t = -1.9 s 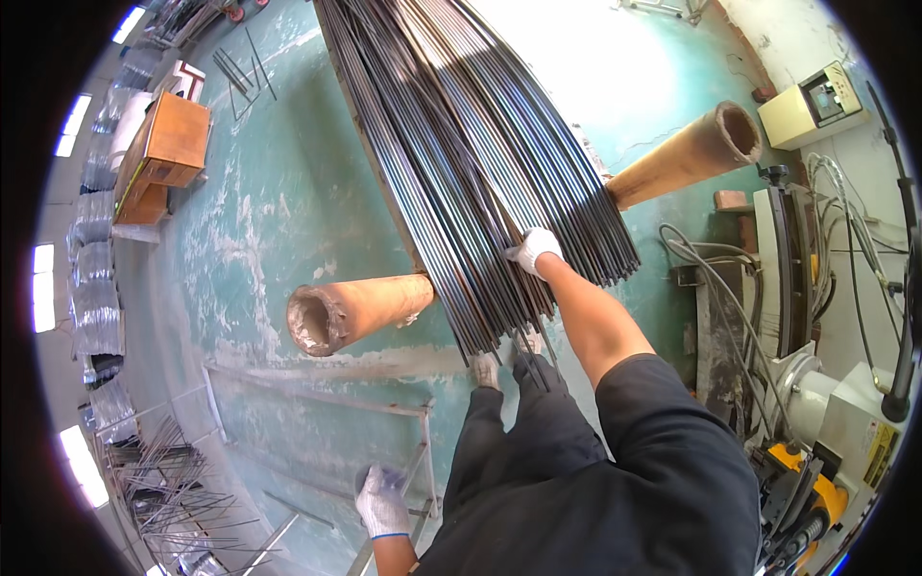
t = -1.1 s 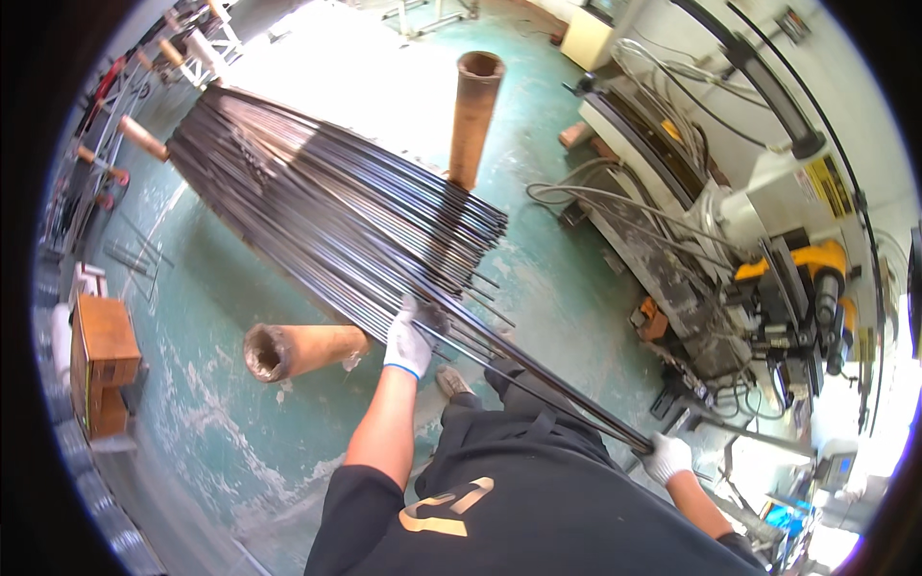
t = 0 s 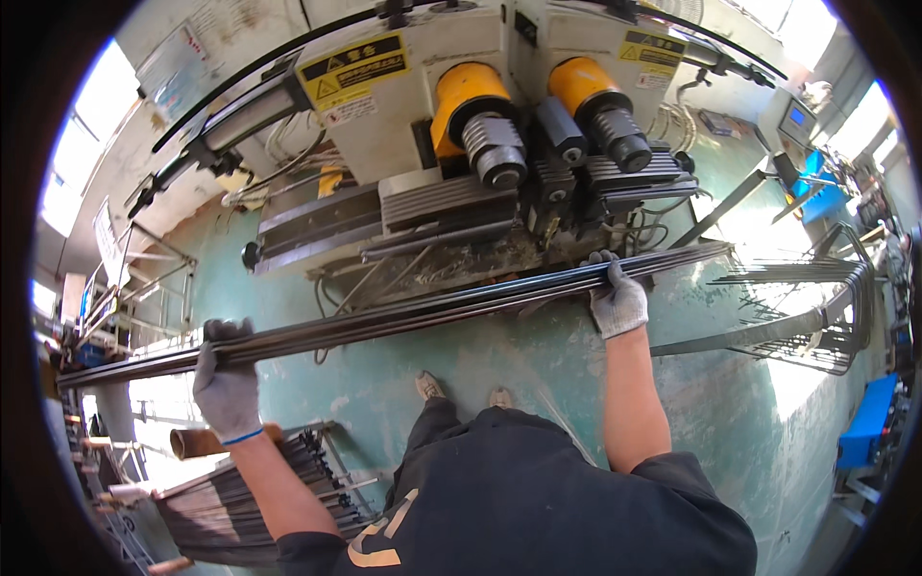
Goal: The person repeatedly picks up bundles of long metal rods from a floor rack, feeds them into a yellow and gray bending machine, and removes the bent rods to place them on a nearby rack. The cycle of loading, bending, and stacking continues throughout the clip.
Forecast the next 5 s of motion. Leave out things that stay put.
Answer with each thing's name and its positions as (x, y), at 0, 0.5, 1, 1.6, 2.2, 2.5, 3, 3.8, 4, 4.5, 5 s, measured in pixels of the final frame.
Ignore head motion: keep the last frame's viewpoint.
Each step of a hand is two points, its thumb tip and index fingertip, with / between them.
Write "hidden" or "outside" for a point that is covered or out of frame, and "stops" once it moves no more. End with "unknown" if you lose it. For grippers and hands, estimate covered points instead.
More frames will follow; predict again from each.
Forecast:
bundle of dark metal rods: (432, 310) (465, 221) (462, 206) (463, 210) (453, 212) (435, 215) (404, 233) (376, 229) (441, 218) (472, 205) (472, 205)
left hand: (206, 348)/(213, 324) (264, 274)/(272, 269) (253, 256)/(264, 246) (282, 240)/(293, 231) (326, 224)/(344, 214) (258, 253)/(269, 243) (178, 299)/(181, 292) (178, 300)/(177, 290) (177, 305)/(181, 294) (171, 324)/(184, 315) (359, 322)/(361, 313)
right hand: (618, 258)/(609, 252) (602, 179)/(592, 171) (581, 182)/(577, 177) (585, 177)/(576, 177) (581, 219)/(590, 213) (592, 263)/(590, 260) (511, 313)/(513, 312) (503, 310)/(509, 306) (508, 320)/(513, 318) (481, 314)/(488, 317) (574, 317)/(577, 312)

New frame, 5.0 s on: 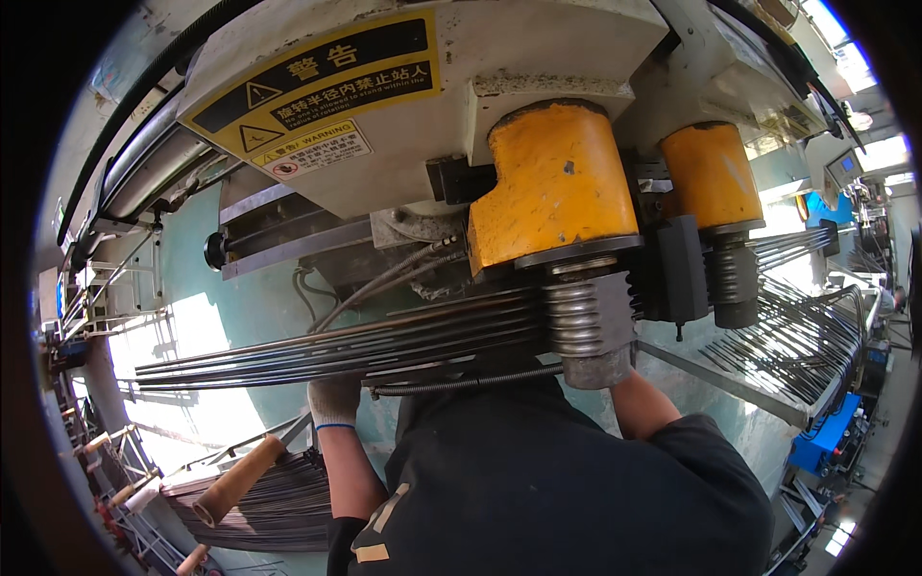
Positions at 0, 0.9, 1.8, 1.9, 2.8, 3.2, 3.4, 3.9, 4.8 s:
bundle of dark metal rods: (526, 320) (526, 320) (652, 321) (667, 337) (660, 329) (661, 330) (656, 325) (667, 339) (656, 332)
left hand: (354, 368)/(355, 355) (263, 348)/(286, 332) (64, 349)/(69, 289) unknown
right hand: (579, 334)/(581, 327) (633, 331)/(631, 319) (675, 251)/(666, 234) (683, 253)/(680, 236) (667, 247)/(670, 230) (672, 247)/(672, 229) (666, 242)/(669, 227) (666, 245)/(673, 227) (652, 248)/(655, 235)

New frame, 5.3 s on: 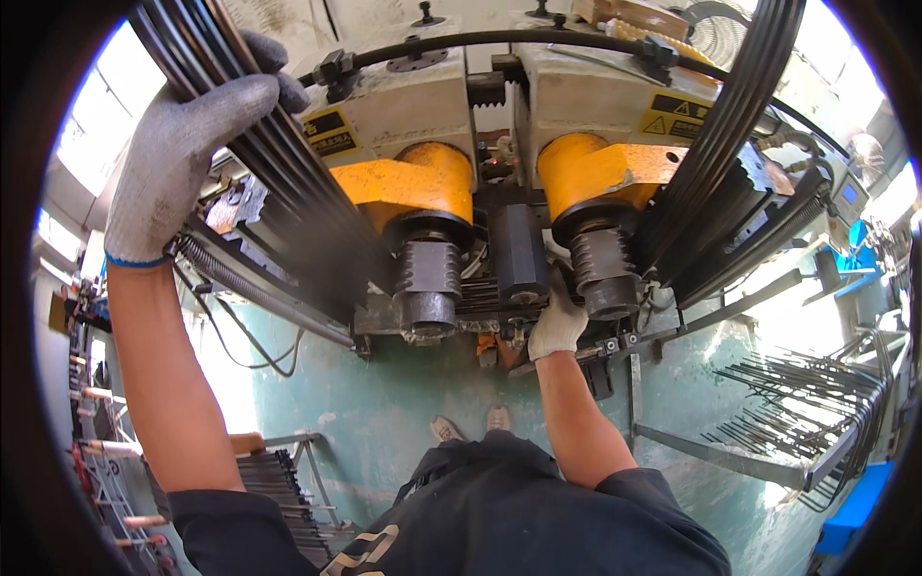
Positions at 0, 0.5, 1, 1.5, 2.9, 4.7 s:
bundle of dark metal rods: (487, 295) (481, 302) (422, 500) outside hidden hidden
bundle of dark metal rods: hidden hidden hidden hidden (250, 560) (338, 575)
left hand: (264, 83)/(275, 59) (271, 81)/(283, 60) outside unknown
right hand: (551, 269)/(559, 260) (557, 269)/(563, 255) (520, 350)/(517, 319) (281, 542)/(280, 532) (326, 569)/(307, 546) outside

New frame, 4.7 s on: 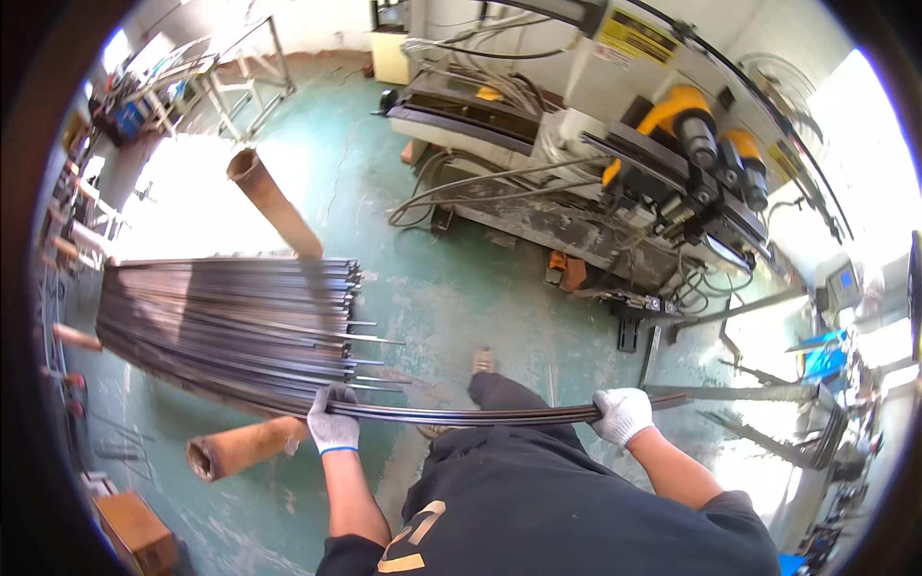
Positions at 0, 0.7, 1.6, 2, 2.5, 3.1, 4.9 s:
bundle of dark metal rods: (418, 416) (633, 259) (663, 170) (652, 162) (641, 168) (645, 171) (585, 146)
left hand: (318, 386)/(329, 388) (556, 192)/(552, 178) (523, 106)/(535, 109) (483, 79)/(497, 82) (463, 82)/(474, 85) (473, 89)/(485, 92) (342, 67)/(348, 65)
right hand: (592, 416)/(604, 410) (702, 299)/(699, 291) (726, 202)/(723, 200) (711, 200)/(708, 198) (707, 204)/(703, 201) (715, 202)/(710, 199) (696, 256)/(688, 266)

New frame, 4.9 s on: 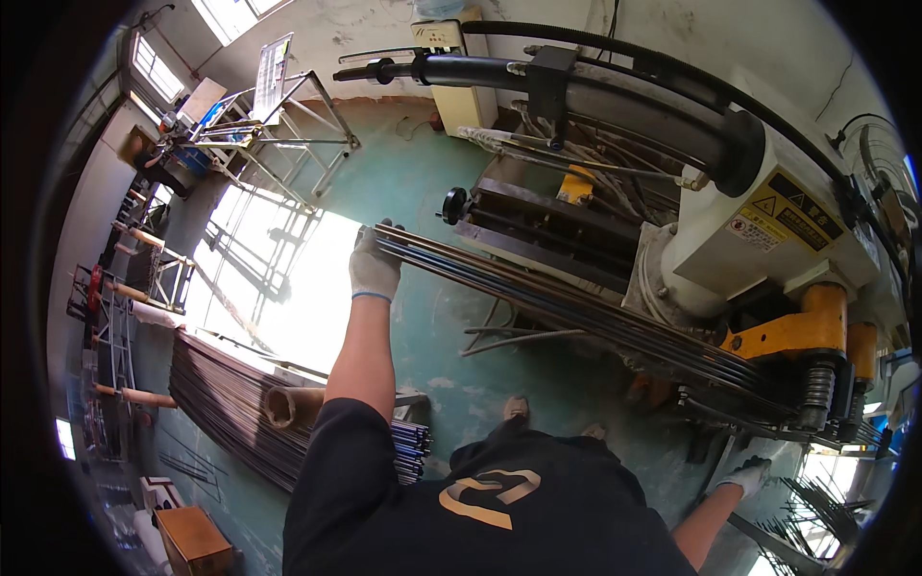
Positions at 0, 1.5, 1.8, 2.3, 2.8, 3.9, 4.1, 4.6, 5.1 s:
bundle of dark metal rods: (684, 353) (756, 391) (756, 391) (756, 391) (756, 391) (826, 407) (831, 409) (819, 405) (816, 403)
left hand: (365, 230)/(374, 221) (347, 236)/(369, 224) (469, 326)/(477, 321) (558, 373)/(565, 365) (595, 367)/(607, 364) (788, 207)/(764, 172) (892, 241)/(869, 189) unknown
right hand: (769, 461)/(760, 459) (696, 452)/(691, 451) (681, 450)/(680, 447) (693, 448)/(693, 444) (704, 489)/(697, 491) (831, 404)/(829, 396) (831, 397)/(833, 391) (828, 396)/(832, 391) (819, 393)/(822, 385)

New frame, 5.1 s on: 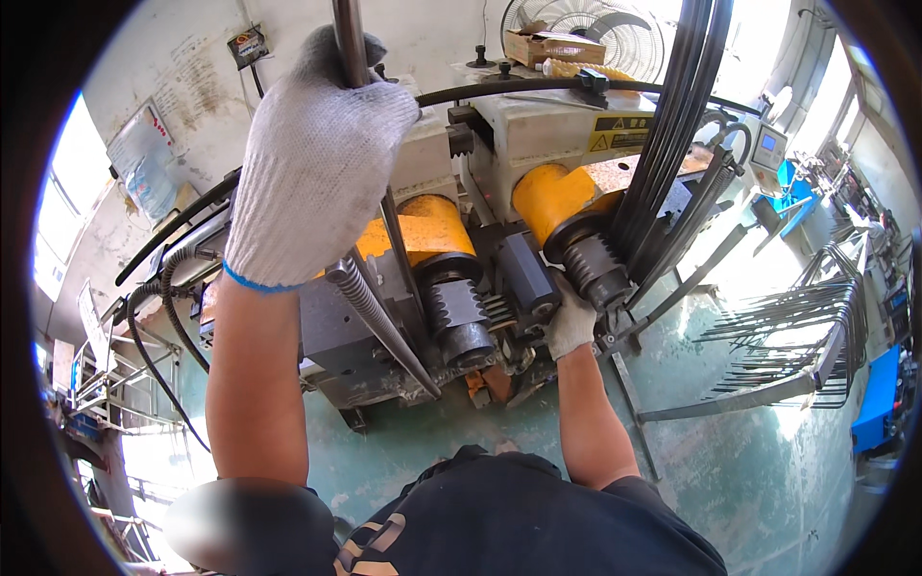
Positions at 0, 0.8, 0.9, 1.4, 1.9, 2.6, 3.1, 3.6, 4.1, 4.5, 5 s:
bundle of dark metal rods: (498, 311) (496, 311) (497, 311) (501, 323) (503, 321) (514, 317) (521, 375) outside outside outside outside
left hand: (396, 84)/(371, 69) (393, 83)/(369, 74) (396, 82)/(368, 74) (355, 52)/(337, 50) (336, 73)/(327, 70) (331, 64)/(317, 67) (238, 455)/(238, 419) unknown
right hand: (552, 281)/(555, 269) (553, 277)/(558, 266) (553, 276)/(558, 267) (549, 290)/(551, 281) (547, 293)/(549, 279) (544, 289)/(552, 277) (553, 332)/(569, 303) (390, 498)/(363, 471) outside outside outside

